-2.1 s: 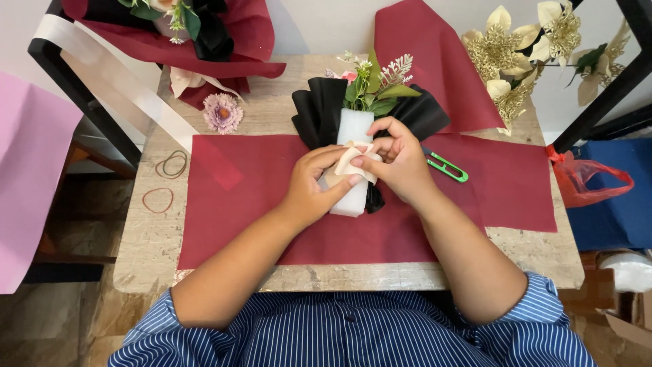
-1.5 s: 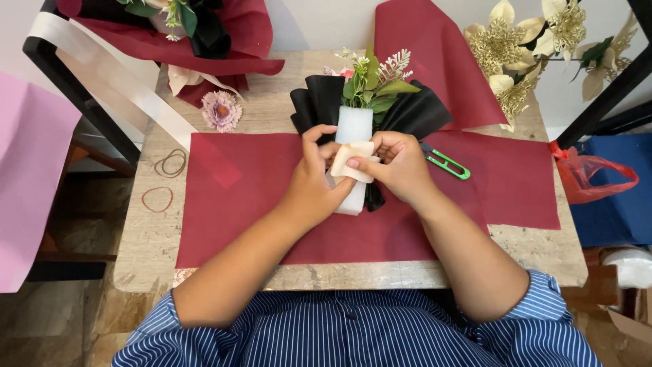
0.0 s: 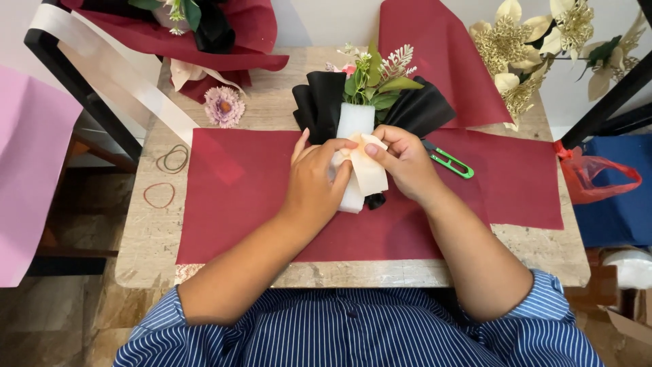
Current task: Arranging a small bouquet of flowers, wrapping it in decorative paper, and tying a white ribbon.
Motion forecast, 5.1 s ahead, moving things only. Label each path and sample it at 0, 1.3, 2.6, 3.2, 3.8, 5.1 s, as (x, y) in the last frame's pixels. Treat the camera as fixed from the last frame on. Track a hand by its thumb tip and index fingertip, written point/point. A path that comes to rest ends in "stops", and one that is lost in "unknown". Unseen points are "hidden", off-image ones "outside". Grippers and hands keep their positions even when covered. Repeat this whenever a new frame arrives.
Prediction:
small flower bouquet in black paper: (359, 116) (359, 116) (359, 116) (366, 116) (370, 118) (393, 87)
cream-white ribbon: (362, 159) (362, 162) (348, 165) (355, 163) (356, 178) (361, 168)
left hand: (347, 162)/(352, 147) (308, 137)/(280, 108) (326, 182)/(313, 160) (314, 133)/(308, 134) (328, 138)/(322, 136) (333, 152)/(340, 116)
right hand: (367, 144)/(369, 153) (432, 108)/(427, 107) (376, 151)/(377, 150) (368, 190)/(374, 189) (355, 215)/(377, 198) (358, 193)/(381, 150)

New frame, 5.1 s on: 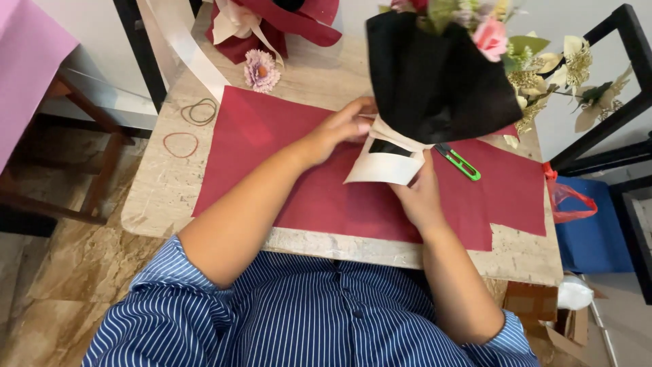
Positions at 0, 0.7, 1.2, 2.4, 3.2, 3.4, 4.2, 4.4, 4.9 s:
small flower bouquet in black paper: (433, 82) (403, 74) (427, 94) (418, 80) (415, 77) (412, 75) (424, 91) (424, 90) (414, 82)
cream-white ribbon: (393, 149) (388, 150) (384, 162) (395, 149) (391, 149) (390, 146) (390, 164) (392, 165) (389, 158)
left hand: (372, 129)/(378, 99) (387, 153)/(376, 111) (381, 166)/(377, 112) (386, 157)/(378, 116) (386, 153)/(375, 112) (386, 147)/(374, 112) (374, 166)/(378, 116) (374, 168)/(380, 116) (370, 152)/(378, 131)
right hand: (383, 174)/(410, 138) (381, 184)/(399, 139) (406, 158)/(420, 156) (412, 150)/(420, 151) (412, 148)/(416, 149) (409, 150)/(413, 152) (420, 153)/(431, 151) (429, 151)/(438, 150) (413, 159)/(424, 146)

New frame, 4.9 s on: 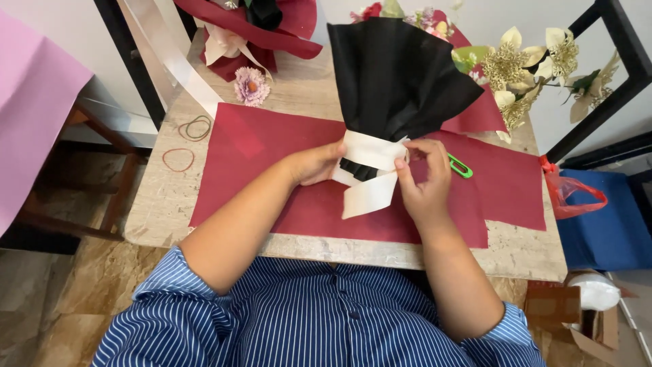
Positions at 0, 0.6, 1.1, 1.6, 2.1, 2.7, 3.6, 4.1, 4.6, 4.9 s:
small flower bouquet in black paper: (395, 84) (389, 89) (421, 100) (403, 93) (384, 94) (384, 85) (381, 102) (371, 102) stops
cream-white ribbon: (374, 159) (367, 163) (381, 182) (385, 163) (371, 162) (376, 153) (372, 167) (369, 167) stops
left hand: (356, 154)/(367, 134) (326, 144)/(351, 142) (364, 157)/(370, 128) (374, 162)/(367, 132) (360, 154)/(358, 154) (365, 152)/(350, 125) (361, 168)/(357, 124) (350, 179)/(349, 130) (333, 184)/(322, 148) (336, 197)/(322, 189)
right hand: (394, 158)/(405, 145) (406, 162)/(403, 157) (381, 178)/(389, 159) (372, 179)/(410, 141) (392, 169)/(406, 157) (425, 155)/(418, 159) (398, 159)/(396, 166) (399, 170)/(398, 174) (395, 174)/(398, 173) (395, 174)/(399, 171)

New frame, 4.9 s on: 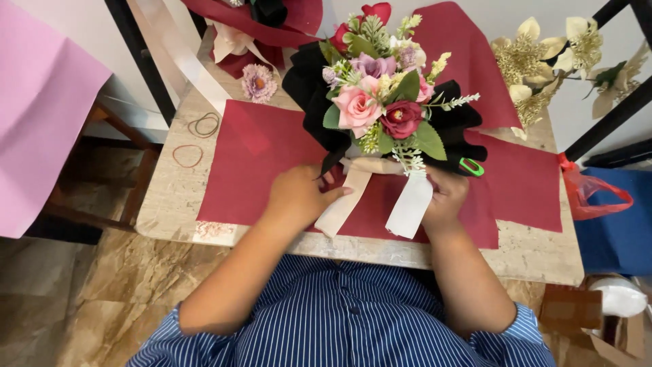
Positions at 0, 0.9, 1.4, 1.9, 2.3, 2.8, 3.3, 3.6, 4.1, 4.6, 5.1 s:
cream-white ribbon: (375, 166) (374, 164) (373, 170) (371, 171) (371, 175) (374, 186) (370, 184) (378, 196) (374, 184) (374, 189) (370, 196)
left hand: (342, 193)/(329, 185) (331, 207)/(323, 208) (305, 200)/(299, 200) (305, 198)/(299, 198) (330, 212)/(323, 209) (337, 215)/(346, 209) (341, 210)/(336, 195) (355, 221)/(356, 207) (348, 207)/(345, 166) (338, 195)/(365, 183) (378, 205)/(393, 193)
right hand: (402, 170)/(407, 167) (413, 164)/(416, 163) (431, 152)/(432, 157) (430, 158)/(438, 161) (400, 181)/(407, 172) (389, 210)/(402, 188) (385, 193)/(372, 181) (388, 196)/(390, 190) (389, 203)/(394, 192) (390, 200)/(387, 199) (383, 189)/(389, 188)

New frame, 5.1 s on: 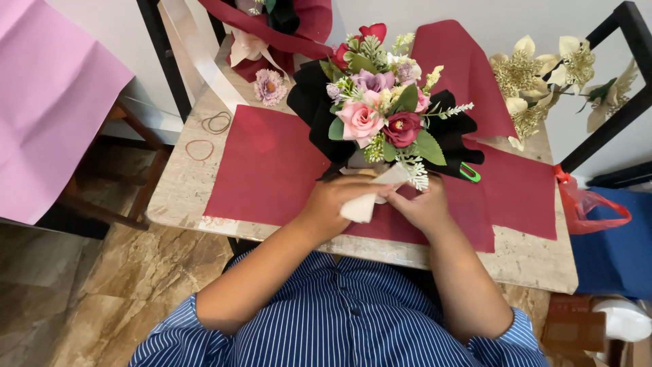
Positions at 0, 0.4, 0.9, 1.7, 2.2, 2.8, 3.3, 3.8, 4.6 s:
small flower bouquet in black paper: (379, 108) (379, 108) (379, 108) (379, 108) (379, 108) (373, 107) (386, 96) (368, 107) (399, 62)
cream-white ribbon: (371, 192) (371, 189) (377, 186) (378, 191) (374, 181) (357, 172) (357, 161) (350, 173) (366, 136)
left hand: (378, 197)/(392, 185) (378, 188)/(368, 163) (371, 201)/(379, 173) (367, 200)/(368, 193) (360, 192)/(355, 190) (302, 161)/(303, 162) (286, 156)/(290, 157) (304, 170)/(305, 136) (386, 106)/(361, 88)
right hand: (384, 189)/(390, 188) (378, 194)/(390, 184) (389, 187)/(398, 185) (384, 183)/(397, 177) (402, 164)/(407, 172) (421, 167)/(424, 160) (439, 162)/(434, 168) (411, 160)/(413, 150) (403, 159)/(409, 162)

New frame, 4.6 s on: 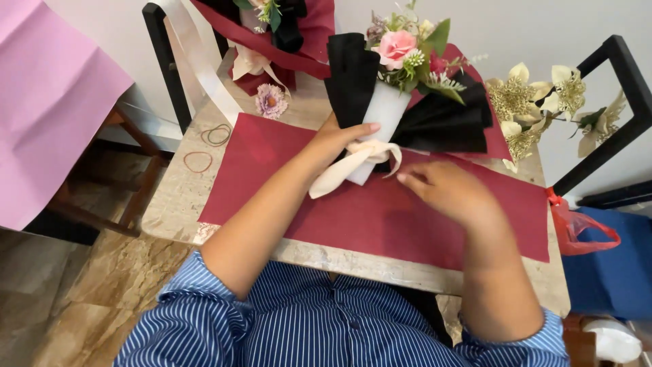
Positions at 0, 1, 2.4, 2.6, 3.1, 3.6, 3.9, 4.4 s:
small flower bouquet in black paper: (397, 90) (381, 86) (386, 92) (384, 90) (385, 90) (389, 93) (388, 93) (394, 95)
cream-white ribbon: (363, 155) (367, 159) (374, 160) (377, 162) (377, 158) (379, 161) stops
left hand: (384, 128)/(359, 108) (378, 129)/(351, 119) (380, 136)/(350, 120) (381, 134)/(349, 118) (383, 133)/(352, 118) (381, 139)/(347, 117) (381, 139)/(351, 120) (379, 142)/(348, 114)
right hand: (399, 179)/(404, 182) (380, 156)/(383, 154) (386, 163)/(386, 163) (388, 171)/(388, 167) (389, 162)/(392, 165) (395, 161)/(394, 161) (396, 157)/(388, 157) (395, 165)/(400, 175)

